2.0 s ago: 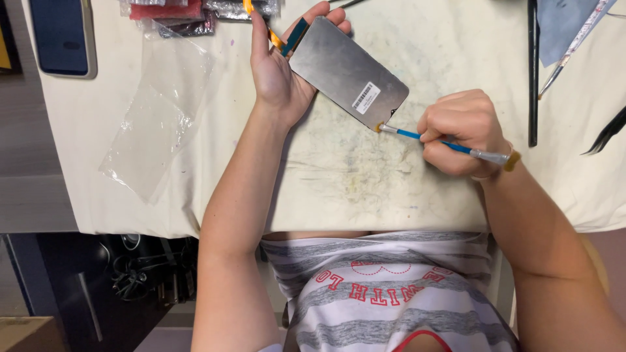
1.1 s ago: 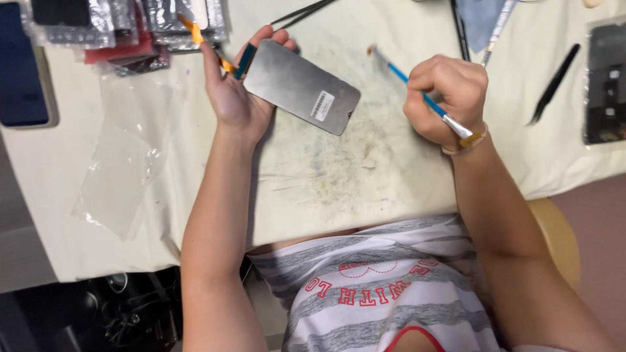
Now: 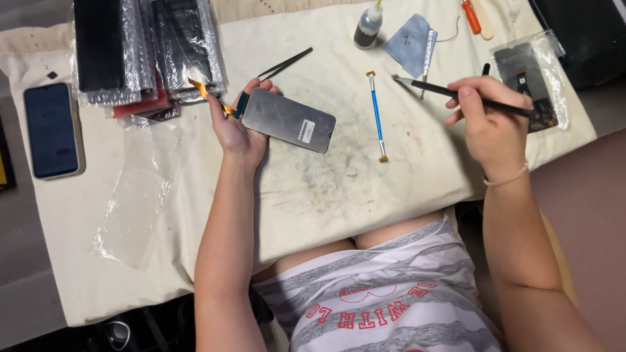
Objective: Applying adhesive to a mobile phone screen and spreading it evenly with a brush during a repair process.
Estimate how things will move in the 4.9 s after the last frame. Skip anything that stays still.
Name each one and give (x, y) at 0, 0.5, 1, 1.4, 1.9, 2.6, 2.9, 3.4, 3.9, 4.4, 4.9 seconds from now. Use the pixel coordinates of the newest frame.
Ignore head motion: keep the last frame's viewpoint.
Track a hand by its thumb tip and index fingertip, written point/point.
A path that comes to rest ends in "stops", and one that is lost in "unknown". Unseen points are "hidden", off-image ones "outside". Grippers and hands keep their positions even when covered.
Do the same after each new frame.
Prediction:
phone screen panel with silver back: (289, 120) (279, 115) (272, 121) (272, 118) (278, 117) (279, 120) (275, 113) (259, 115) stops
long black brush: (462, 95) (324, 122) (301, 117) (293, 137) (298, 136) (313, 121) (316, 108) (295, 114) (286, 135) (301, 113) (296, 134)
left hand: (206, 93)/(257, 81) (198, 93)/(248, 77) (201, 94)/(242, 84) (203, 98)/(243, 83) (206, 94)/(250, 83) (211, 98)/(248, 85) (215, 105)/(228, 105) (203, 98)/(235, 80) (203, 99)/(236, 86) (199, 97)/(239, 83) (198, 101)/(239, 83)
right hand: (466, 84)/(451, 91) (361, 129)/(344, 119) (335, 122)/(321, 118) (333, 139)/(319, 141) (335, 140)/(320, 143) (350, 121)/(337, 121) (352, 113)/(340, 110) (334, 129)/(321, 118) (328, 142)/(313, 138) (335, 121)/(324, 117) (335, 138)/(318, 136)

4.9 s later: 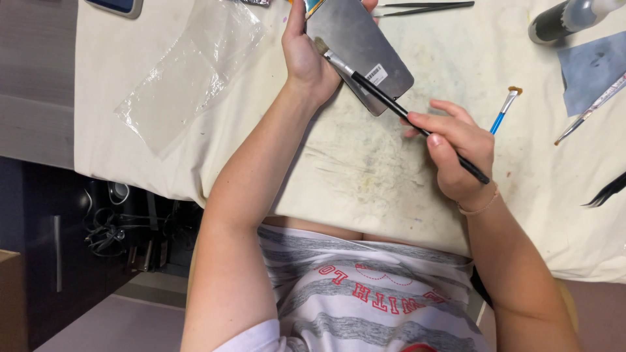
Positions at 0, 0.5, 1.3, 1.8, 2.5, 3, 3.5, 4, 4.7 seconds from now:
long black brush: (402, 112) (399, 116) (422, 105) (433, 105) (436, 122) (438, 129) (459, 110) (440, 137) (451, 138)
left hand: outside outside outside/(352, 5) outside/(352, 5) outside/(350, 4) outside/(352, 3) (301, 1)/(350, 8) outside/(347, 3) (301, 2)/(337, 6)
right hand: (434, 134)/(414, 119) (428, 139)/(410, 124) (449, 128)/(432, 113) (460, 125)/(439, 112) (464, 135)/(440, 126) (467, 137)/(442, 132) (465, 122)/(466, 112) (440, 145)/(444, 145) (456, 138)/(457, 145)

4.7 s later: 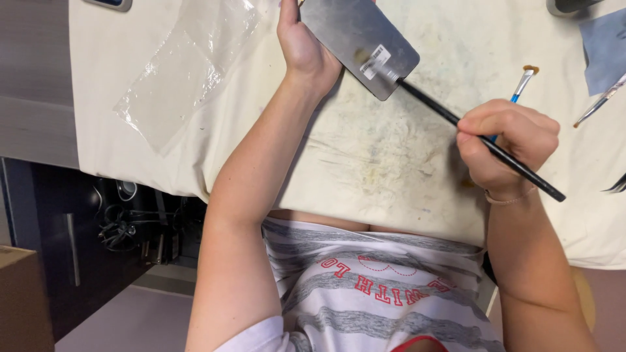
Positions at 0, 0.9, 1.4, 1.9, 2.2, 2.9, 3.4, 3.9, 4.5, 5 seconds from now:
long black brush: (461, 124) (471, 126) (481, 137) (501, 127) (504, 126) (512, 125) (514, 132) (502, 144) outside (582, 87)
right hand: (466, 124)/(467, 131) (472, 128)/(474, 132) (480, 136)/(481, 138) (512, 132)/(519, 132) (511, 129)/(518, 132) (518, 130)/(522, 132) (525, 142)/(527, 135) (506, 147)/(505, 143) outside (611, 156)/outside

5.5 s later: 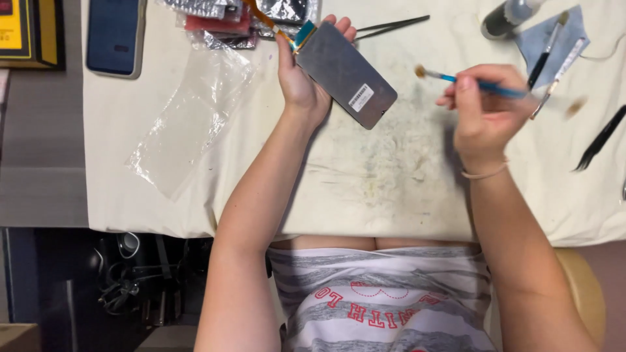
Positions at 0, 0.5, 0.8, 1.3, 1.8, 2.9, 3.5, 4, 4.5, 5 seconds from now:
phone screen panel with silver back: (346, 75) (339, 79) (342, 81) (339, 77) (337, 76) stops
blue double-ended brush: (496, 89) (371, 68) (371, 67) (365, 63) (356, 63) (341, 94) (364, 66) (355, 83) (350, 99) (362, 88)
left hand: (276, 33)/(333, 17) (277, 35)/(332, 21) (281, 32)/(340, 22) (262, 41)/(330, 18) (276, 27)/(328, 17) (250, 43)/(327, 19) (256, 35)/(326, 21) (255, 37)/(320, 14) (256, 36)/(321, 10) (256, 36)/(331, 23)
right hand: (467, 75)/(463, 79) (374, 80)/(370, 72) (387, 77)/(365, 74) (379, 76)/(367, 76) (369, 81)/(359, 76) (361, 106)/(353, 107) (381, 80)/(374, 77) (373, 94)/(365, 95) (370, 109)/(358, 108) (384, 99)/(371, 95)

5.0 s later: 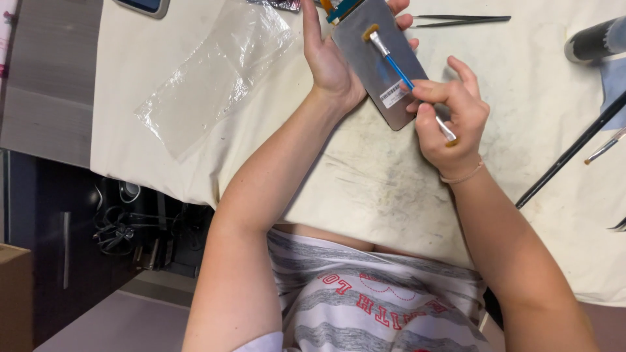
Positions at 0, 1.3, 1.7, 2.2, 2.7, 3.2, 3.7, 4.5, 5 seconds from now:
blue double-ended brush: (411, 88) (399, 107) (414, 100) (436, 89) (413, 114) (431, 100) (438, 105) (433, 108) (443, 104)
left hand: outside/(395, 1) outside/(388, 8) (311, 1)/(394, 11) outside/(392, 10) outside/(395, 2) outside outside outside outside
right hand: (430, 105)/(417, 97) (413, 123)/(405, 116) (429, 116)/(418, 109) (452, 102)/(443, 99) (429, 125)/(418, 122) (444, 110)/(441, 109) (451, 113)/(442, 110) (444, 116)/(439, 116) (454, 114)/(449, 112)

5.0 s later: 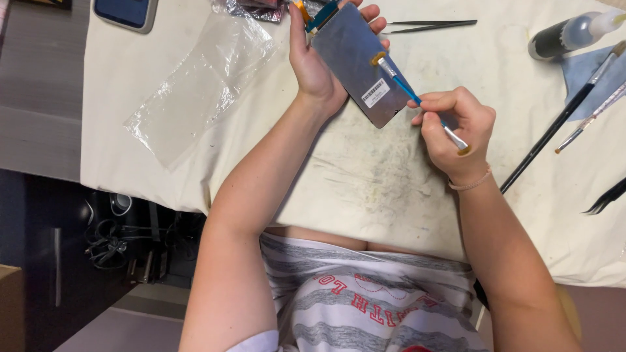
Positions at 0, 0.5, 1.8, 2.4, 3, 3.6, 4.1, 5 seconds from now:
blue double-ended brush: (421, 104) (410, 118) (414, 131) (419, 136) (433, 123) (444, 116) (436, 133) (432, 145)
left hand: (290, 7)/(357, 6) (295, 8)/(367, 13) (302, 11)/(365, 17) (298, 7)/(364, 16) (298, 9)/(363, 19) (299, 9)/(365, 18) (299, 9)/(365, 17) (304, 11)/(355, 25)
right hand: (431, 112)/(426, 111) (423, 124)/(414, 122) (430, 136)/(420, 139) (432, 142)/(424, 141) (444, 133)/(440, 131) (457, 124)/(450, 124) (447, 139)/(440, 137) (443, 144)/(435, 148)

